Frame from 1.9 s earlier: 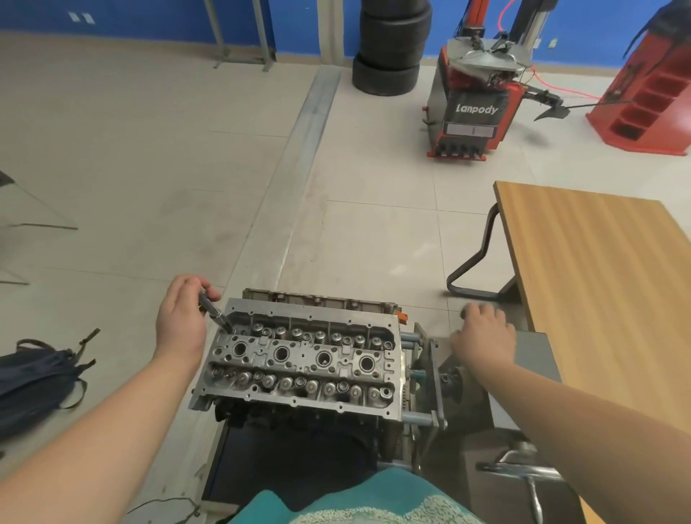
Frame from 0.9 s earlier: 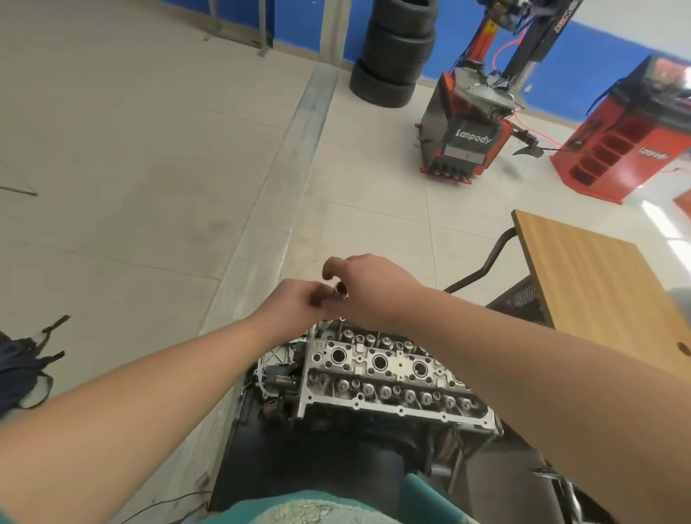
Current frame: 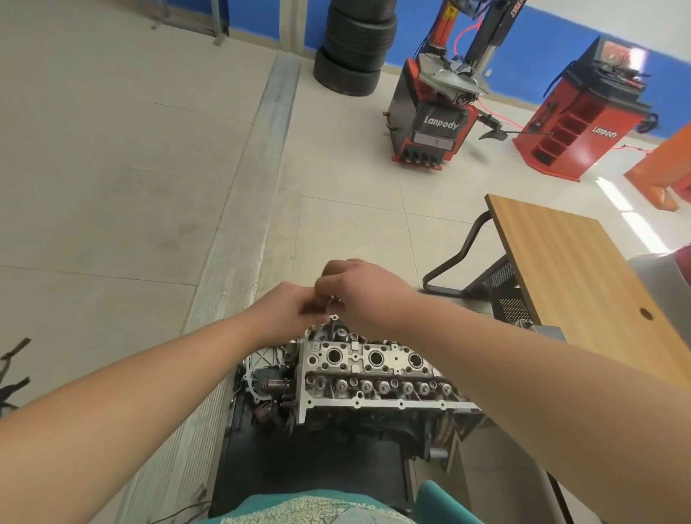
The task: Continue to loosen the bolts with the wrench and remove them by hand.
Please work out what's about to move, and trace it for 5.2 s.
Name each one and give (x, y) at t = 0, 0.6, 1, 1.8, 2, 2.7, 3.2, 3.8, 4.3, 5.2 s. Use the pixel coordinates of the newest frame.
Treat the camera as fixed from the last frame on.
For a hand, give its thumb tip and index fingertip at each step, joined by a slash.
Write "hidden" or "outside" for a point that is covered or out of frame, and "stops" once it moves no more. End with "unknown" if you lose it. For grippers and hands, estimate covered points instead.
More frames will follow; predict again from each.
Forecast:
left hand: (326, 314)/(328, 321) (331, 320)/(331, 309) (329, 317)/(325, 307) (334, 318)/(324, 304) (324, 313)/(337, 309) (328, 320)/(337, 304) (325, 311)/(325, 308) (334, 321)/(338, 304) (322, 315)/(336, 309) (333, 319)/(334, 308)
right hand: (330, 306)/(319, 297) (320, 294)/(342, 288) (312, 296)/(330, 285) (318, 289)/(341, 285) (344, 300)/(333, 292) (333, 291)/(331, 283) (327, 307)/(316, 301) (329, 286)/(339, 285) (342, 301)/(319, 287) (315, 290)/(325, 279)

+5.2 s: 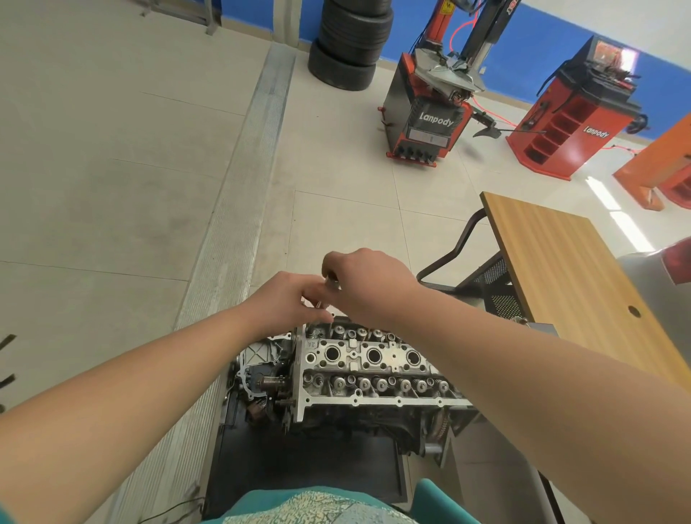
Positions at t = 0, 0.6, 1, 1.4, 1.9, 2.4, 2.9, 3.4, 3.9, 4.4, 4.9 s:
ratchet wrench with black and red handle: (523, 323) (523, 323) (523, 323) (523, 323) (523, 323) (523, 323) (523, 323) (610, 351) (611, 368) (665, 396) (572, 400)
long metal socket extension bar: (329, 290) (326, 295) (327, 297) (331, 296) (356, 294) (363, 326) (421, 335) (433, 341) (438, 350) (440, 379) (417, 350)
left hand: (333, 317)/(333, 305) (320, 316)/(329, 310) (319, 313)/(334, 313) (314, 345)/(319, 313) (315, 348)/(320, 319) (357, 326)/(371, 324) (414, 342)/(415, 362) (432, 352)/(432, 362) (439, 359)/(441, 376) (437, 365)/(429, 399) (412, 365)/(423, 372)
right hand: (315, 287)/(325, 276) (326, 302)/(305, 283) (330, 297)/(308, 292) (337, 279)/(331, 276) (360, 276)/(354, 270) (360, 297)/(374, 317) (493, 339)/(489, 330) (529, 358)/(535, 345) (522, 349)/(520, 333) (498, 340)/(486, 369) (445, 364)/(439, 361)

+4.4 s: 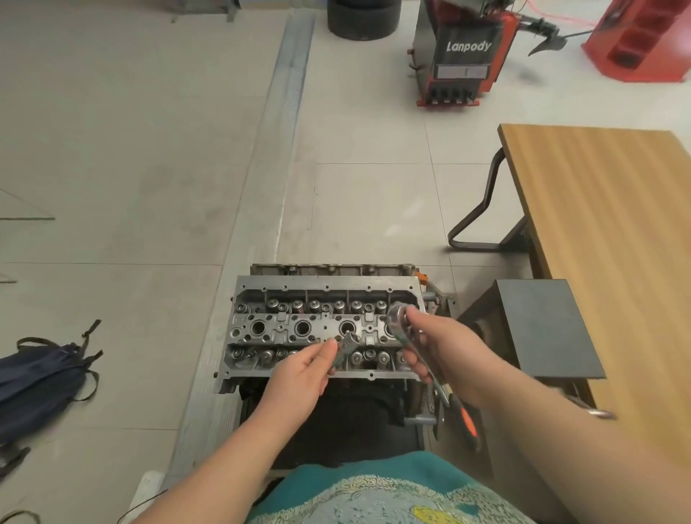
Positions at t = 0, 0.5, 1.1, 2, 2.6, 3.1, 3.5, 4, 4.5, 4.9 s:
ratchet wrench with black and red handle: (434, 380) (295, 384) (211, 381) (7, 342) outside outside outside outside (159, 343) (221, 335)
long metal socket extension bar: (342, 352) (324, 322) (302, 317) (215, 337) (185, 341) (168, 339) (161, 346) hidden hidden hidden
left hand: (331, 337)/(335, 373) (317, 337)/(331, 345) (291, 311)/(299, 340) (205, 307)/(211, 301) (235, 367)/(236, 347) (233, 365)/(234, 343) (234, 367)/(234, 346) (202, 283)/(209, 262) (228, 284)/(246, 281) (247, 322)/(215, 325)
right hand: (405, 306)/(397, 340) (339, 336)/(339, 333) (341, 293)/(336, 328) (203, 340)/(235, 319) (173, 345)/(205, 325) (156, 343)/(188, 322) (146, 346)/(185, 316) (227, 327)/(201, 289) (302, 331)/(326, 298) (342, 264)/(335, 273)

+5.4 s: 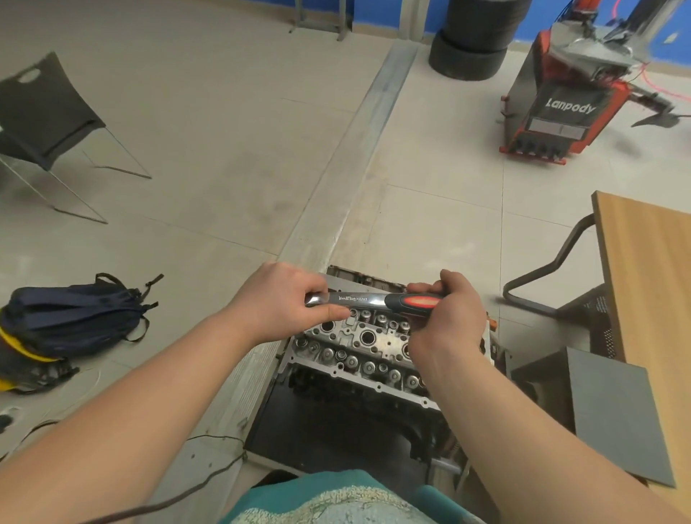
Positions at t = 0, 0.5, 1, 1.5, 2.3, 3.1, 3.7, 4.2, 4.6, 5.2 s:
ratchet wrench with black and red handle: (373, 300) (368, 281) (290, 244) (282, 250) (378, 262) (495, 333) (590, 373) (595, 369) (614, 422) (614, 422)
long metal socket extension bar: hidden hidden hidden (278, 324) hidden (295, 310) (299, 315) (293, 315) stops
left hand: (348, 308)/(316, 307) (347, 290)/(316, 303) (314, 318)/(300, 270) (300, 324)/(295, 291) (301, 317)/(298, 292) (307, 305)/(308, 297) (300, 302)/(305, 302) (302, 307)/(301, 303) (297, 320)/(303, 312) (296, 325)/(297, 325)
right hand: (435, 274)/(432, 286) (427, 244)/(422, 250) (275, 168)/(278, 180) (253, 207)/(256, 173) (266, 294)/(309, 304) (500, 340)/(482, 311) (594, 391)/(598, 384) (581, 364)/(597, 353) (337, 307)/(345, 299) (293, 322)/(280, 309)

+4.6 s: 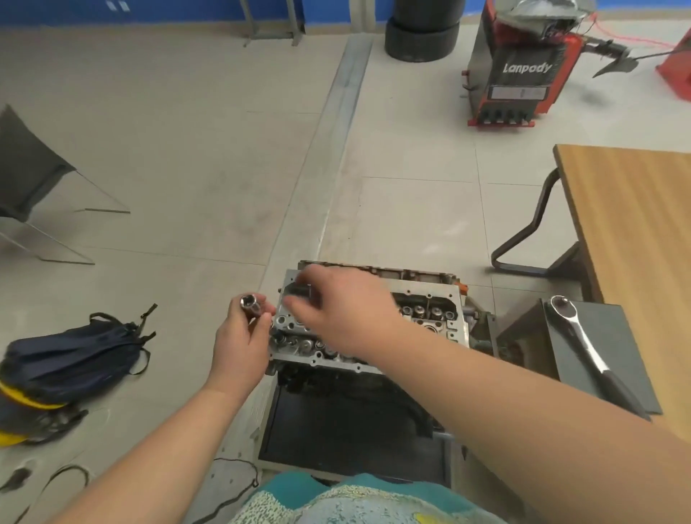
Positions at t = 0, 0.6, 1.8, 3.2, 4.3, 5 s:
left hand: (262, 315)/(266, 306) (263, 321)/(260, 319) (254, 317)/(260, 320) (253, 324)/(260, 313) (250, 316)/(254, 307) (257, 315)/(256, 314)
right hand: (282, 292)/(295, 284) (253, 317)/(239, 306) (226, 313)/(232, 296) (231, 296)/(251, 296) (211, 300)/(235, 295) (234, 307)/(226, 302)

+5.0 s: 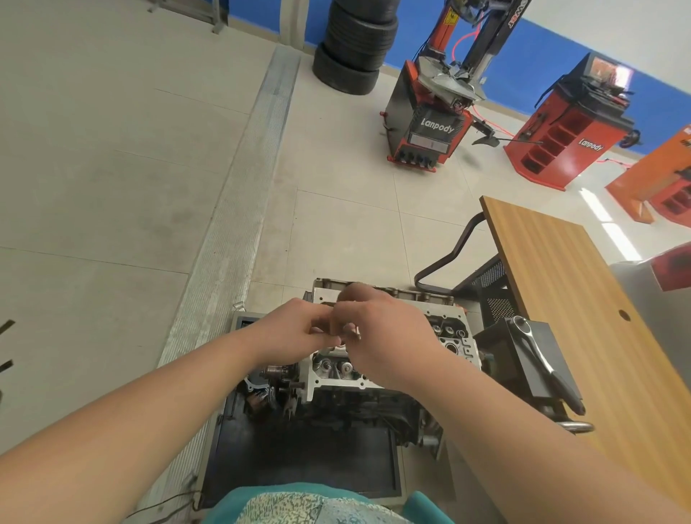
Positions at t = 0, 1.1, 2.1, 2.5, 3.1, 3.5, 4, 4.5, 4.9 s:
long metal socket extension bar: (345, 331) (339, 329) (341, 327) (332, 333) (381, 327) (382, 331) (341, 327) (331, 332) (338, 325)
left hand: (340, 339)/(345, 339) (343, 343)/(350, 332) (342, 360)/(335, 340) (309, 356)/(322, 360) (318, 354)/(321, 360) (319, 357)/(325, 361) (316, 339)/(315, 338) (316, 348)/(307, 349) (333, 342)/(334, 344)
right hand: (341, 332)/(329, 327) (346, 325)/(340, 323) (321, 323)/(335, 315) (342, 324)/(318, 310) (395, 314)/(388, 292) (396, 325)/(387, 304) (353, 323)/(343, 302) (335, 322)/(325, 303) (330, 325)/(320, 304)

